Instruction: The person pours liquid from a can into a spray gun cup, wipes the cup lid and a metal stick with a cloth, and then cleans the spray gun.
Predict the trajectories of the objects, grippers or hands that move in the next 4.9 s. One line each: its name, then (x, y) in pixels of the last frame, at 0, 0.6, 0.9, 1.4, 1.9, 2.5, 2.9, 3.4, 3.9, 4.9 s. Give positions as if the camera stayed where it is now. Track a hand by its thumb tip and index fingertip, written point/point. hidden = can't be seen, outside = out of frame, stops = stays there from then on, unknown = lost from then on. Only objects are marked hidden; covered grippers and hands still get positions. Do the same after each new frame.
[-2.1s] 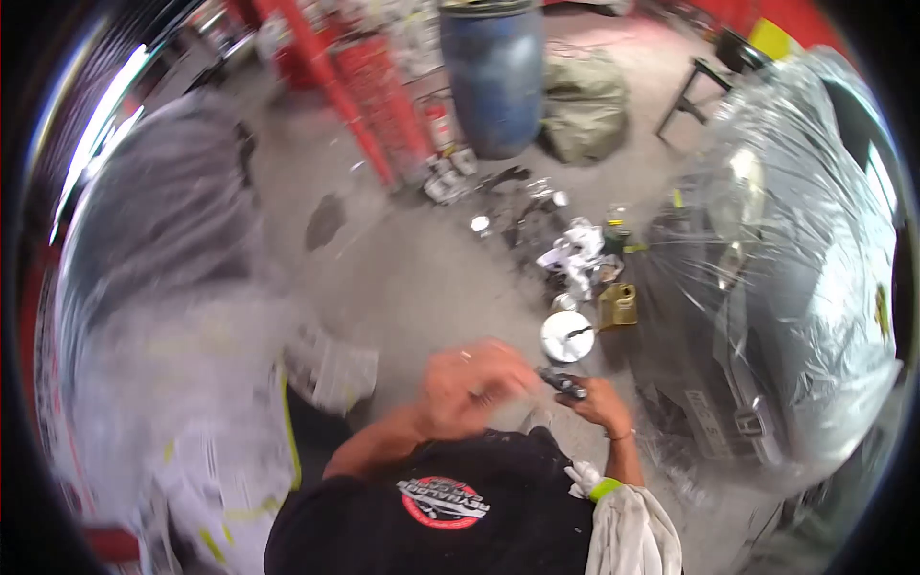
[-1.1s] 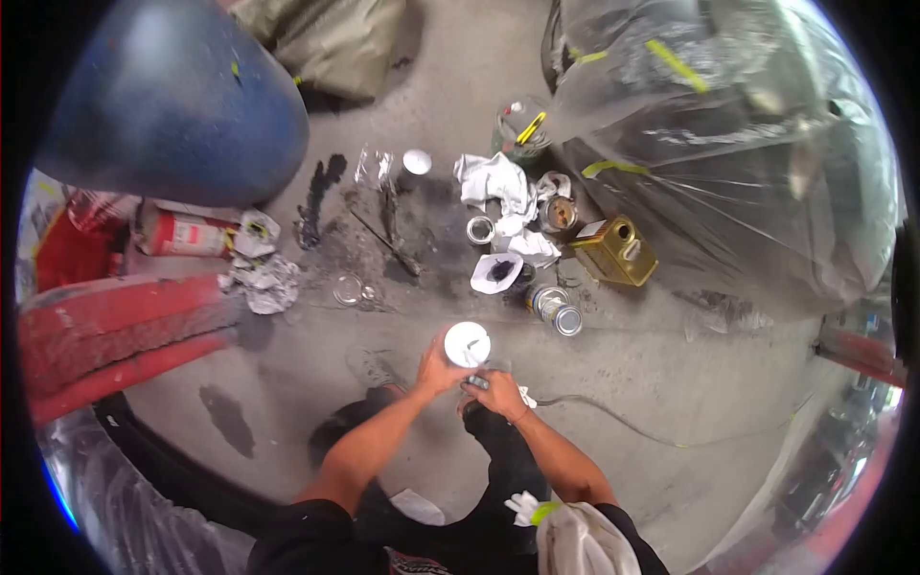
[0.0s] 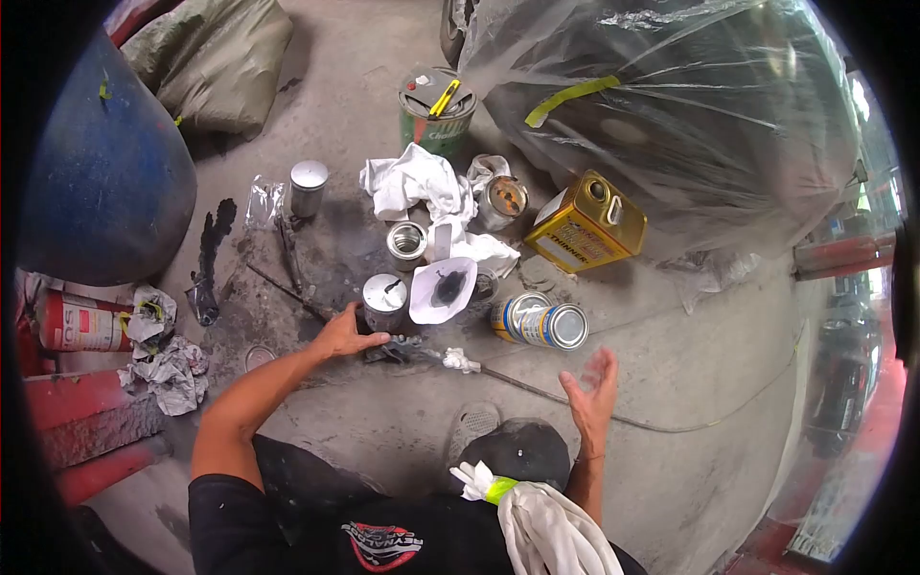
small blue and yellow lidded can: (556, 326) (582, 290) (556, 290) stops
stained paper paint strainer: (443, 290) (443, 290) (443, 290) (443, 291) (466, 280) (469, 248) (349, 147) (350, 204) (377, 203) (346, 199)
mixing cup of dark paint: hidden hidden hidden hidden (442, 302) (424, 262) (323, 193) (345, 233) (346, 210) (353, 230)
flat metal stirring stick: (441, 241) (441, 241) (441, 241) (441, 241) (442, 246) (426, 190) (290, 130) (318, 160) (331, 160) (324, 151)
left hand: (385, 338)/(352, 303) (383, 307)/(365, 268) (379, 339)/(367, 275) (389, 328)/(378, 259) (441, 319)/(429, 273) (439, 290)/(417, 231) (339, 203)/(312, 173) (363, 226)/(340, 198) (354, 231)/(333, 194) (316, 210)/(306, 197)
right hand: (558, 374)/(588, 353) (577, 288)/(615, 274) (564, 284)/(593, 276) (455, 318)/(456, 297) (472, 313)/(479, 308) (477, 287)/(483, 275) (359, 174)/(374, 165) (373, 211)/(362, 177) (435, 242)/(429, 200) (368, 218)/(355, 210)

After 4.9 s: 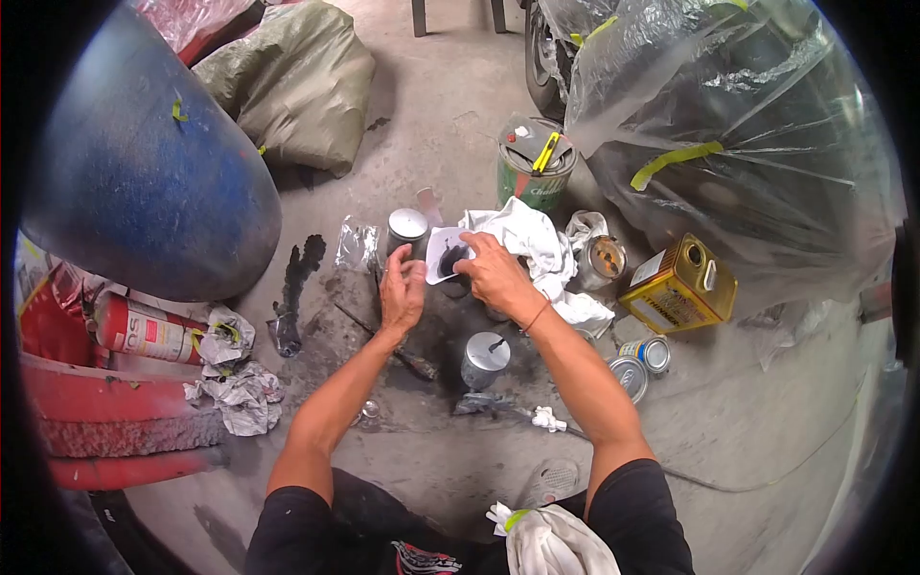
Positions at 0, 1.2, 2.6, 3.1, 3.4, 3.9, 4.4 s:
spray gun with metal cup: (480, 388) (480, 388) (488, 396) (485, 420) (475, 419) (396, 379) (327, 388)
round white spray cup lid: (487, 351) (487, 351) (488, 376) (490, 399) (547, 389) (527, 400) (527, 400)
small open can with yellow label: hidden (497, 280) (512, 303) stops
air hose with taped end: (581, 436) (581, 436) (581, 436) (581, 436) (582, 471) (546, 426) (493, 479)
left hand: (419, 264)/(407, 248) (435, 252)/(409, 246) (498, 398)/(478, 356) (494, 414)/(487, 373) (491, 430)/(479, 381) (417, 385)/(387, 331) (335, 389)/(322, 339)
right hand: (474, 278)/(461, 268) (501, 313)/(513, 264) (465, 399)/(484, 358) (482, 402)/(486, 382) (568, 353)/(535, 370) (518, 372)/(523, 352) (456, 274)/(453, 259)

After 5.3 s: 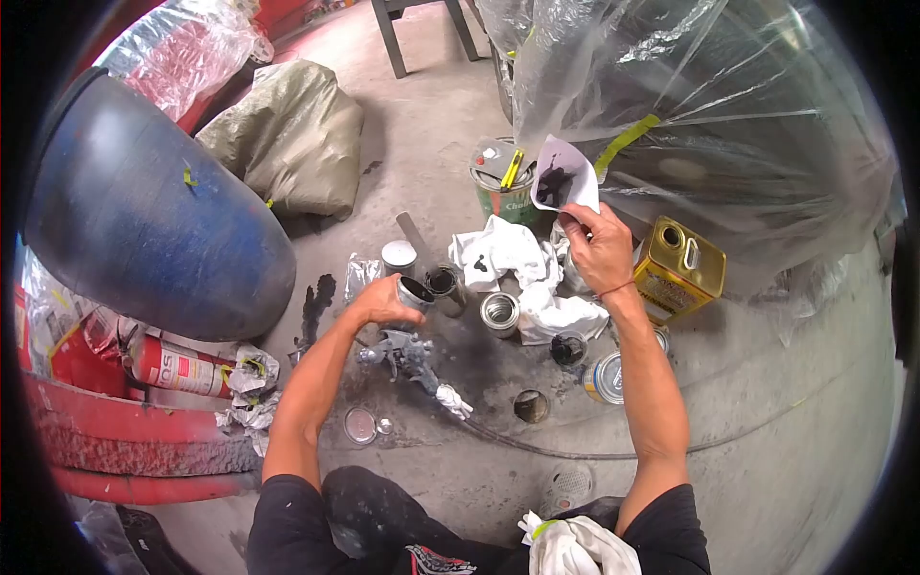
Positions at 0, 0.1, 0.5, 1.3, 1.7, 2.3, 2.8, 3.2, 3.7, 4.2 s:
spray gun with metal cup: (407, 331) (408, 330) (409, 326) (421, 315) (420, 317) (413, 325) (395, 354) (384, 404) (364, 411) (419, 434)
stained paper paint strainer: (563, 178) (563, 179) (561, 179) (544, 193) (524, 241) (484, 246) (436, 279) stops
air hose with taped end: (532, 448) (532, 448) (534, 444) (542, 445) (541, 447) (536, 455) (519, 459) (514, 481) (602, 504) (560, 499)
left hand: (419, 323)/(410, 288) (420, 318)/(411, 284) (430, 316)/(406, 284) (442, 307)/(413, 293) (437, 306)/(411, 291) (429, 312)/(396, 284) (407, 347)/(384, 310) (390, 409)/(376, 356) (383, 414)/(361, 354) (431, 439)/(420, 387)
right hand: (564, 221)/(566, 209) (565, 223)/(564, 210) (564, 221)/(565, 210) (555, 232)/(553, 224) (549, 269)/(543, 261) (498, 283)/(495, 277) (455, 321)/(446, 284) (477, 322)/(469, 285) (705, 310)/(732, 290) (670, 287)/(706, 249)

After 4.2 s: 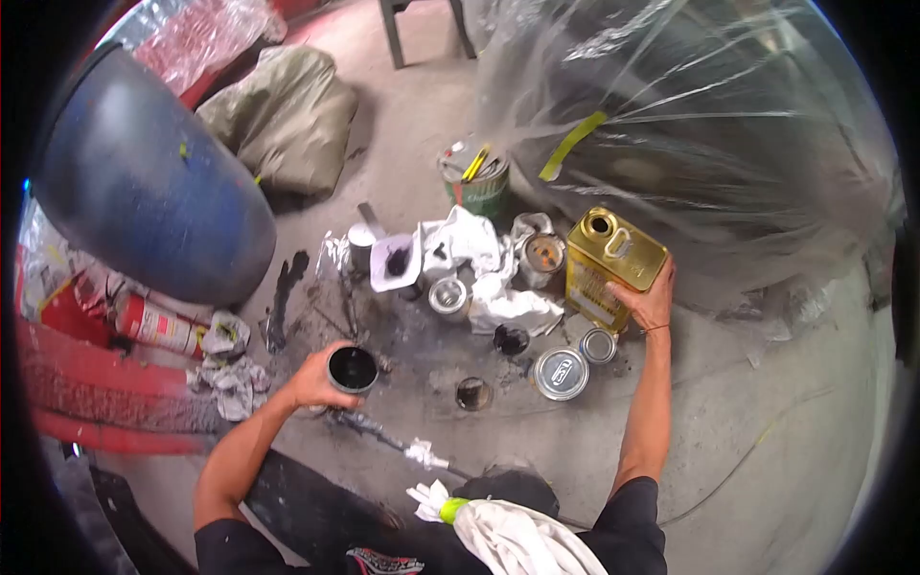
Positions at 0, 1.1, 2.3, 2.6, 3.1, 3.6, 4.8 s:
spray gun with metal cup: (351, 397) (344, 411) (375, 419) (382, 416) (390, 405) (373, 385) (361, 380)
gold rectangular thinner can: (612, 267) (407, 418) (430, 439) (438, 418) (690, 352) (658, 326) (655, 329)
air hose with taped end: (460, 473) (390, 505) (404, 505) (416, 498) (459, 481) (473, 467) (627, 567)
left hand: (360, 403)/(358, 354) (348, 420)/(353, 371) (380, 430)/(388, 379) (390, 429)/(403, 377) (392, 413)/(394, 361) (375, 390)/(372, 349) (372, 398)/(366, 349)
right hand: (617, 286)/(658, 251) (367, 448)/(394, 322) (380, 458)/(398, 331) (399, 455)/(419, 311) (695, 365)/(777, 259) (664, 329)/(713, 333) (475, 419)/(473, 390)

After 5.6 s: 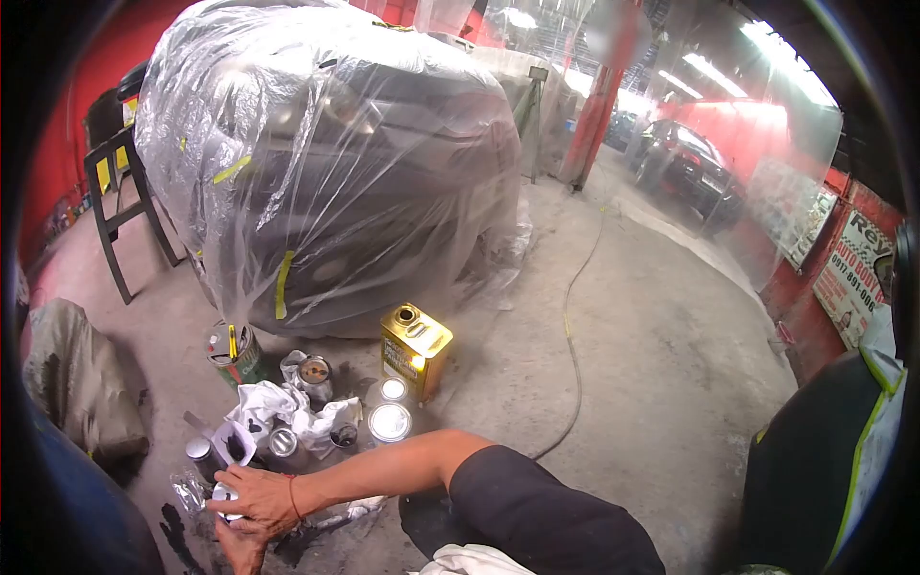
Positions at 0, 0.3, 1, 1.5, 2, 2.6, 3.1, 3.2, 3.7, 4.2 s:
spray gun with metal cup: (247, 520) (247, 523) (244, 528) (164, 484) (147, 434) (147, 424) (147, 444) (146, 440) (158, 415) (157, 421)
round white spray cup lid: (226, 499) (229, 511) (226, 512) (137, 435) (131, 378) (132, 366) (126, 388) (129, 385) (151, 368) (142, 371)
air hose with taped end: (563, 434) (559, 444) (553, 435) (338, 562) (300, 511) (309, 512) (308, 516) (308, 514) (307, 509) (318, 509)
left hand: (266, 522)/(226, 491) (255, 522)/(225, 500) (258, 527)/(218, 490) (168, 491)/(141, 433) (174, 508)/(182, 505) (229, 478)/(236, 475) (232, 489)/(239, 480) (231, 487)/(234, 474) (234, 485)/(242, 481) (214, 489)/(221, 482)
right hand: (243, 526)/(216, 501) (251, 540)/(218, 519) (259, 557)/(210, 499) (186, 526)/(201, 526) (148, 458)/(177, 471) (149, 447)/(178, 458) (154, 473)/(180, 481) (156, 473)/(182, 479) (160, 436)/(185, 458) (164, 465)/(186, 468)

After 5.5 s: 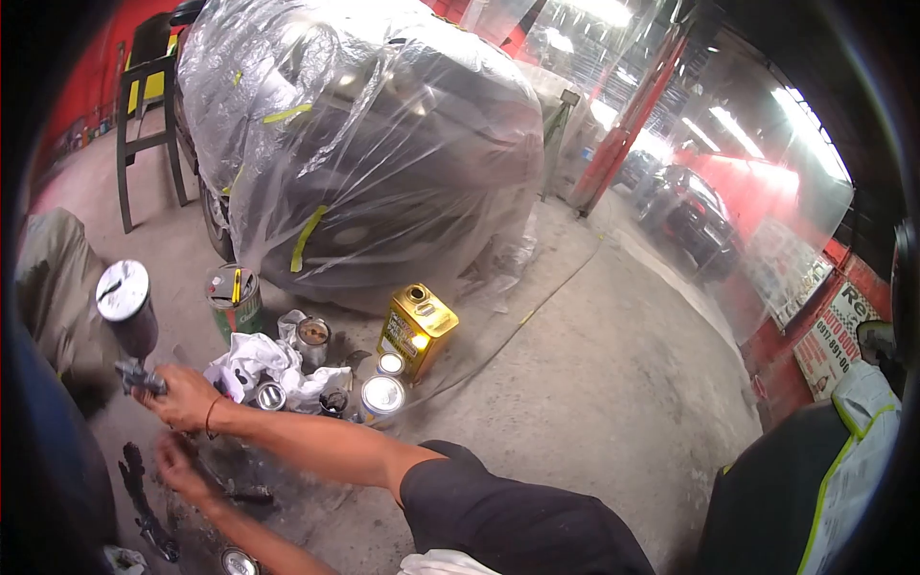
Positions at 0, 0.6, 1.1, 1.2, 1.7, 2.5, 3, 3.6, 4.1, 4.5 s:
spray gun with metal cup: (135, 345) (151, 366) (146, 358) (147, 353) (150, 354) (153, 348) (143, 347) (133, 363) (129, 372) (141, 358)
round white spray cup lid: (122, 289) (133, 316) (133, 302) (137, 300) (141, 298) (143, 297) (146, 290) (131, 304) (125, 310) (139, 302)
air hose with taped end: (446, 388) (444, 397) (444, 389) (442, 393) (444, 389) (446, 395) (291, 468) (278, 472) (276, 467) (290, 471)
left hand: (164, 438)/(169, 431) (226, 441)/(222, 435) (218, 432)/(215, 427) (219, 436)/(217, 431) (216, 436)/(216, 429) (219, 441)/(215, 426) (213, 432)/(225, 432) (207, 439)/(216, 430) (212, 439)/(220, 433) (218, 436)/(226, 431)
right hand: (138, 397)/(160, 400) (156, 412)/(173, 409) (147, 400)/(167, 406) (146, 397)/(168, 405) (151, 396)/(170, 401) (149, 395)/(179, 400) (146, 395)/(171, 406) (135, 411)/(164, 415) (134, 407)/(169, 421) (143, 407)/(176, 422)

